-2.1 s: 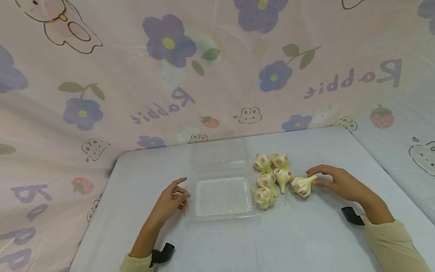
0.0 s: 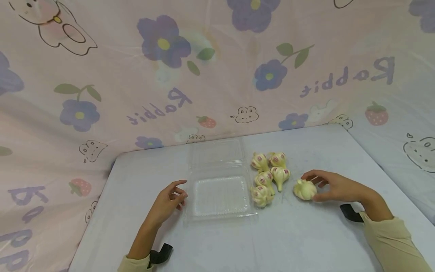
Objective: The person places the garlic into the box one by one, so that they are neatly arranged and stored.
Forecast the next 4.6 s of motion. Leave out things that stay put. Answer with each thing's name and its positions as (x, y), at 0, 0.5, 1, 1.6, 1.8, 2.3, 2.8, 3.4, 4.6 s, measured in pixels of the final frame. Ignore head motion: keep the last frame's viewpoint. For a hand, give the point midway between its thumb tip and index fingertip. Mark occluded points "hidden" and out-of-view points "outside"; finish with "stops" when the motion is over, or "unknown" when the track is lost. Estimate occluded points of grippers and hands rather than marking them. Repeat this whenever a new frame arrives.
pale garlic bulb with purple streaks: (304, 190) (303, 191) (302, 193) (304, 183) (305, 176) (306, 171) (293, 167) (265, 162) (217, 166)
right hand: (310, 189) (310, 190) (307, 192) (309, 183) (312, 178) (313, 174) (300, 170) (272, 165) (219, 167)

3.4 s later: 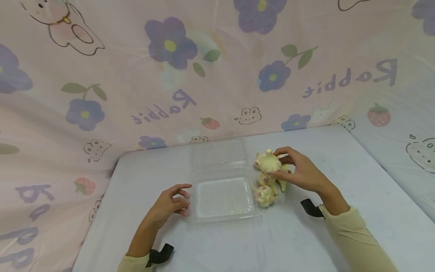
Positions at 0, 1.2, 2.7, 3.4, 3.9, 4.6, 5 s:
pale garlic bulb with purple streaks: (269, 162) (221, 166) (204, 185) stops
right hand: (276, 165) (223, 167) (207, 188) (214, 178) (260, 167) (290, 177) (289, 180)

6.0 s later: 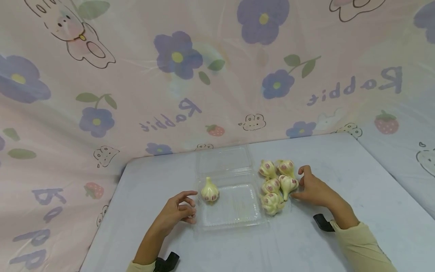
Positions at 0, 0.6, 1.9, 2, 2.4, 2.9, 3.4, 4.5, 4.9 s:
pale garlic bulb with purple streaks: (288, 184) (291, 182) (300, 187) (299, 187) (295, 185) (294, 185) (294, 185) (296, 179) (297, 177)
right hand: (298, 186) (299, 183) (306, 181) (305, 182) (302, 187) (297, 185) (298, 188) (301, 182) (303, 179)

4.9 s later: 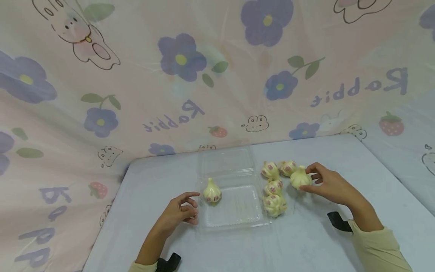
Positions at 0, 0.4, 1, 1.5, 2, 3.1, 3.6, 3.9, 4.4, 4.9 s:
pale garlic bulb with purple streaks: (300, 178) (301, 176) (301, 174) (300, 174) (299, 174) (277, 175) (260, 184) (246, 189) (235, 192) (230, 192)
right hand: (306, 181) (308, 179) (308, 176) (308, 176) (306, 176) (283, 178) (265, 186) (251, 190) (238, 194) (232, 195)

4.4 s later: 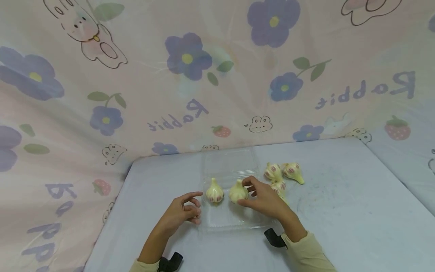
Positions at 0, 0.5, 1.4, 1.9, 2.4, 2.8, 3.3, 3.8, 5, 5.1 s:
pale garlic bulb with purple streaks: (279, 187) (279, 187) (279, 187) (279, 187) (277, 188) (282, 185) (283, 186) (288, 188) stops
right hand: (241, 195) (234, 195) (235, 193) (244, 186) (282, 192) (290, 193) (292, 198) (300, 188) (300, 181) (299, 181)

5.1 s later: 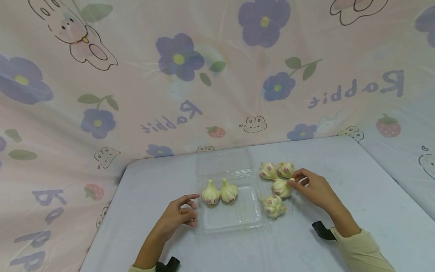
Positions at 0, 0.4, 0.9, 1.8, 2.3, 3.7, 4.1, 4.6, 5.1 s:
pale garlic bulb with purple streaks: (282, 188) (287, 187) (295, 194) (293, 198) (293, 198) (292, 180) (279, 179) (260, 178) (246, 184)
right hand: (293, 181) (297, 179) (298, 180) (297, 197) (296, 198) (297, 183) (286, 182) (265, 179) (248, 184)

